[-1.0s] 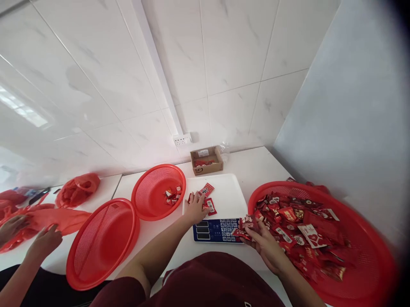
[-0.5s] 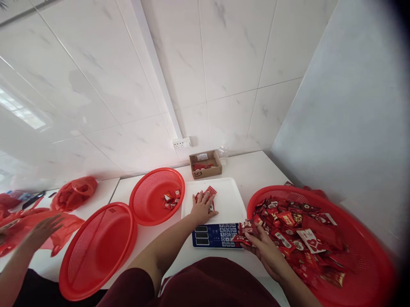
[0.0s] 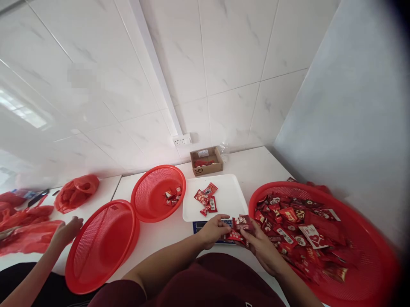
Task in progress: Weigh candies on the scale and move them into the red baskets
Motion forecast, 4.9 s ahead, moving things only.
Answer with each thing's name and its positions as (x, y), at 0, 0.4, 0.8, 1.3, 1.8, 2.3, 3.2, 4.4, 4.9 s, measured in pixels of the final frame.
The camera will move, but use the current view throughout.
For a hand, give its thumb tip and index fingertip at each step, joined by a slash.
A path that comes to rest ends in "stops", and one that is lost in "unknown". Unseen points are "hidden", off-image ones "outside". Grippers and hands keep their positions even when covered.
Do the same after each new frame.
red plastic basket: (101, 245) (101, 245) (101, 245) (101, 245) (101, 245) (101, 245) (133, 189) (148, 196) (148, 196)
handful of red wrapped candies: (240, 229) (253, 222) (251, 225) (265, 228) hidden hidden hidden hidden hidden
left hand: (235, 229)/(230, 219) (213, 202)/(214, 195) (221, 206)/(215, 190) (214, 219)/(212, 203) (202, 247)/(200, 229) (200, 238)/(199, 219) (170, 199)/(164, 191) (220, 211)/(217, 192) (214, 198)/(213, 192)
right hand: (240, 227)/(239, 217) (251, 223)/(254, 218) (248, 226)/(249, 219) (260, 227)/(263, 223) (259, 247)/(260, 232) (263, 249)/(263, 239) stops

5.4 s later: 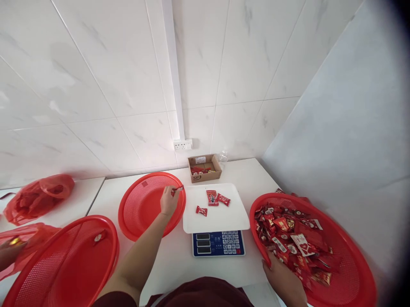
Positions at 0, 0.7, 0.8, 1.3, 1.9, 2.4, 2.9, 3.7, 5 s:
bunch of red wrapped candies: (176, 189) (161, 208) stops
few red candy packets: (215, 200) (220, 199) (218, 197) (214, 197) (164, 198) stops
left hand: (179, 188)/(178, 191) (225, 207)/(218, 191) (232, 211)/(227, 195) (217, 198)/(214, 199) (181, 219)/(178, 207) (177, 218)/(176, 205) (209, 234)/(209, 221) (228, 239)/(227, 224) (227, 222)/(232, 227)
right hand: (268, 259)/(265, 250) (268, 259)/(264, 250) (268, 259)/(265, 249) (268, 259)/(265, 251) (267, 259)/(265, 252) (258, 255)/(263, 244) (275, 234)/(275, 225) (270, 256)/(261, 237) (238, 218)/(234, 213)

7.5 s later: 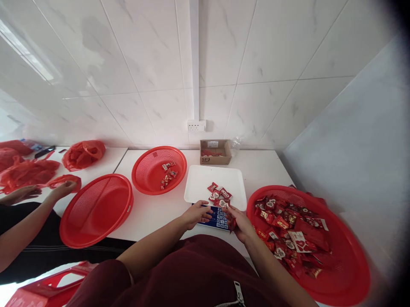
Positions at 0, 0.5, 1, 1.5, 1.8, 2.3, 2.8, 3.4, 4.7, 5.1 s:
red plastic basket: (96, 211) (96, 211) (96, 211) (96, 211) (96, 211) (96, 211) (96, 211) (96, 211) (114, 173) (129, 163)
small red candy packet: (212, 187) (212, 186) (204, 183) (202, 193) (202, 193) (202, 193) hidden hidden hidden hidden
long red candy packet: (231, 223) (229, 232) (230, 236) (225, 220) (222, 218) (213, 192) (204, 182) stops
left hand: (213, 206)/(209, 204) (210, 196)/(216, 188) (207, 183)/(207, 180) (232, 230)/(228, 232) (220, 218)/(219, 225) (208, 202)/(210, 200) (222, 207)/(215, 186) (214, 191)/(212, 178) (129, 194)/(131, 182) (130, 185)/(140, 179)
right hand: (224, 206)/(226, 206) (220, 213)/(220, 211) (220, 217)/(218, 215) (224, 204)/(225, 200) (222, 207)/(221, 206) (228, 206)/(227, 205) (244, 215)/(243, 212) (243, 217)/(241, 214) stops

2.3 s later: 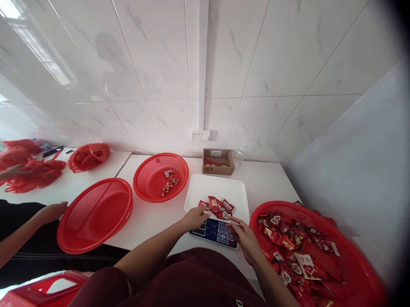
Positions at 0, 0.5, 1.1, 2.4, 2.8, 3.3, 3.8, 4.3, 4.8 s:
red plastic basket: (95, 215) (95, 215) (95, 215) (116, 178) (132, 169) (138, 168) (167, 171) stops
handful of red candy packets: (221, 208) (221, 208) (221, 208) (221, 208) (221, 208) (221, 208) (221, 208) (221, 208) (213, 200)
long red candy packet: (214, 205) (206, 193) (206, 193) (206, 193) (206, 193) (206, 193) (206, 193) (206, 193) hidden
left hand: (209, 214)/(210, 212) (223, 220)/(217, 197) (216, 203)/(214, 189) (129, 200)/(132, 188) (131, 190)/(141, 185) (152, 186)/(155, 178) (154, 195)/(168, 189) (195, 203)/(196, 190) (218, 210)/(216, 198)
right hand: (230, 221)/(228, 219) (246, 232)/(245, 228) (246, 234)/(243, 230) stops

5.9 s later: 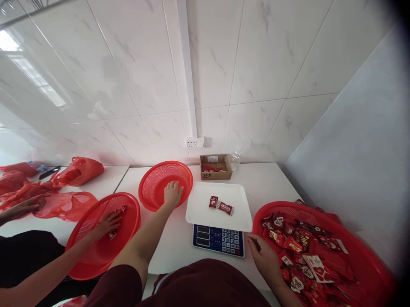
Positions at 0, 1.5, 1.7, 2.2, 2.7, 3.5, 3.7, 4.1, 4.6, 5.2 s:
left hand: (182, 186)/(179, 182) (170, 196)/(168, 192) (178, 201)/(176, 195) (206, 218)/(207, 211) (206, 221)/(207, 216) (208, 225)/(211, 221) (208, 225)/(210, 221) (209, 226)/(211, 222) (207, 228)/(210, 225) (206, 228)/(209, 226)
right hand: (249, 240)/(245, 236) (269, 237)/(267, 227) (303, 243)/(316, 237) (290, 252)/(288, 244) (291, 250)/(294, 241) (295, 256)/(298, 250) (303, 254)/(302, 248) (292, 247)/(297, 236) unknown

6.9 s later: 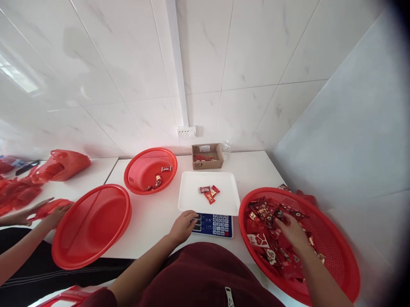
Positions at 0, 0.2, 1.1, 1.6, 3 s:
left hand: (194, 220)/(199, 217) (196, 220)/(201, 217) (198, 218)/(201, 216) (198, 219)/(201, 216) (194, 213)/(196, 204)
right hand: (274, 217)/(278, 212) (276, 241)/(287, 231) (294, 228)/(295, 229) (271, 230)/(275, 221) (228, 202)/(229, 193)

